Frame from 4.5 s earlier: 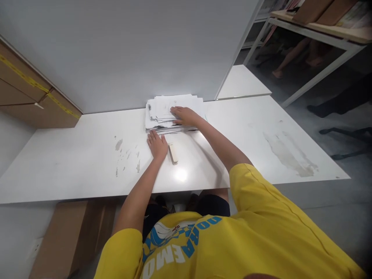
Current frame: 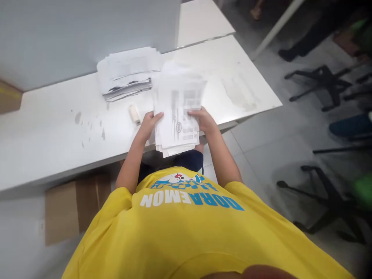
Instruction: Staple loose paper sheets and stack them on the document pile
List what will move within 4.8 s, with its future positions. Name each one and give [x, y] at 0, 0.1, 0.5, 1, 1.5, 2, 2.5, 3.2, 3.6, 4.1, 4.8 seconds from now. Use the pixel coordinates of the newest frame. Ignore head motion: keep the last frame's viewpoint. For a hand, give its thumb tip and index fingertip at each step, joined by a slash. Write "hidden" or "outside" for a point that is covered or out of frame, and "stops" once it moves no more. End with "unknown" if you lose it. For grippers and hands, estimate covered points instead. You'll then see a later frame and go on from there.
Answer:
bundle of loose printed papers: [177, 111] [180, 119] [173, 110] [181, 138] [175, 133] [183, 132] [179, 130] [173, 108] [169, 118] [166, 122] [165, 105]
right hand: [189, 110]/[185, 109] [188, 113]/[184, 110] [208, 124]/[193, 125] [211, 134]/[201, 134] [189, 148]/[184, 140] [197, 144]/[196, 136] [197, 135]/[198, 134] [190, 118]/[191, 115] [187, 121]/[188, 118] [183, 119]/[184, 117] [182, 113]/[181, 108]

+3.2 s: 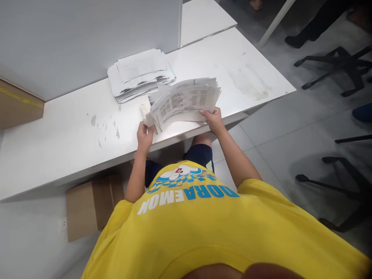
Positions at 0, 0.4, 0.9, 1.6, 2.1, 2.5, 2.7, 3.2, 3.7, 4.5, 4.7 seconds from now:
bundle of loose printed papers: [182, 102] [179, 112] [176, 116] [174, 100] [175, 101] [178, 111] [178, 111] [179, 115] [136, 128] [105, 141] [106, 142]
left hand: [155, 124]/[149, 124] [145, 127]/[147, 123] [143, 134]/[146, 121] [158, 118]/[148, 111] [154, 121]/[153, 113] [157, 124]/[150, 110] [157, 124]/[143, 105] [162, 125]/[156, 111] [122, 133]/[117, 130] [124, 151]/[122, 143] [123, 153]/[126, 145]
right hand: [199, 112]/[199, 109] [196, 114]/[197, 112] [192, 113]/[192, 112] [191, 107]/[189, 103] [203, 99]/[197, 94] [203, 102]/[198, 101] [199, 105]/[197, 103] [196, 111]/[196, 107] [167, 124]/[166, 123] [152, 120]/[146, 113] [149, 116]/[143, 110]

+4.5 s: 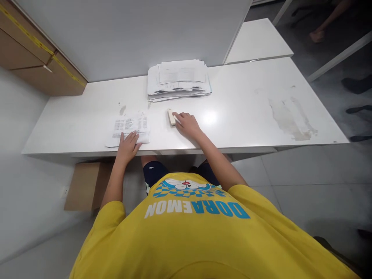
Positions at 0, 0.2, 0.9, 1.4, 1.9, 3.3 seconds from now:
printed sheet with table and stamp: hidden [133, 127] [172, 135] [180, 138] [176, 138] [176, 133]
left hand: [141, 143]/[141, 136] [140, 146]/[145, 139] [184, 153]/[194, 145] [171, 135]/[168, 124] [171, 129]/[168, 125] [162, 121]/[163, 122]
right hand: [176, 123]/[173, 114] [174, 119]/[170, 110] [195, 142]/[192, 135] [203, 146]/[201, 135] [184, 135]/[188, 124] [186, 125]/[184, 117]

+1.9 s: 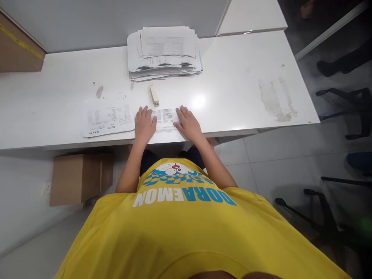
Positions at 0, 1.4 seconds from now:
left hand: [158, 115]/[154, 110] [148, 106]/[148, 108]
right hand: [173, 121]/[176, 109] [174, 110]/[171, 100]

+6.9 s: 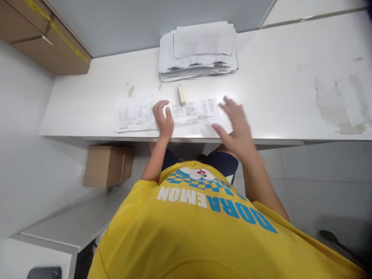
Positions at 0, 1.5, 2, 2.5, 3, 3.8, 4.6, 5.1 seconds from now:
printed sheet with table and stamp: [193, 118] [282, 35] [195, 45] [193, 42] [193, 42] [193, 42] [193, 42] hidden
printed sheet with corner logo: hidden hidden hidden hidden [177, 122] [195, 110] [234, 40] [198, 43]
left hand: [167, 107]/[169, 100] [161, 120]/[157, 111] [162, 122]/[163, 118] [160, 125]/[164, 119] [198, 137]/[206, 131] [185, 115]/[186, 105] [181, 112]/[176, 96] [185, 116]/[182, 100]

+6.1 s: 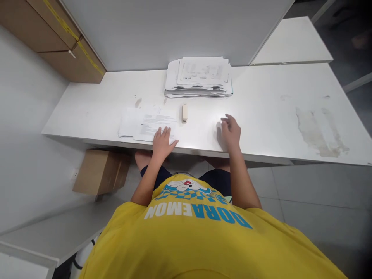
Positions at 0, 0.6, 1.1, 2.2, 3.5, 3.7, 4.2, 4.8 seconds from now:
printed sheet with text: [156, 129] [160, 129] [171, 138] [188, 127] [192, 123] [207, 120] [200, 53] [202, 70]
left hand: [177, 140]/[171, 129] [185, 144]/[187, 136] [174, 154]/[183, 148] [135, 140]/[137, 131] [185, 129]/[187, 130] [185, 127]/[189, 120] [185, 129]/[188, 129] [181, 127]/[185, 124]
right hand: [222, 123]/[223, 115] [200, 153]/[197, 140] [189, 153]/[192, 143] [205, 130]/[204, 128] [209, 129]/[207, 126] [229, 122]/[226, 122] [216, 62]/[215, 64] [236, 133]/[241, 123]

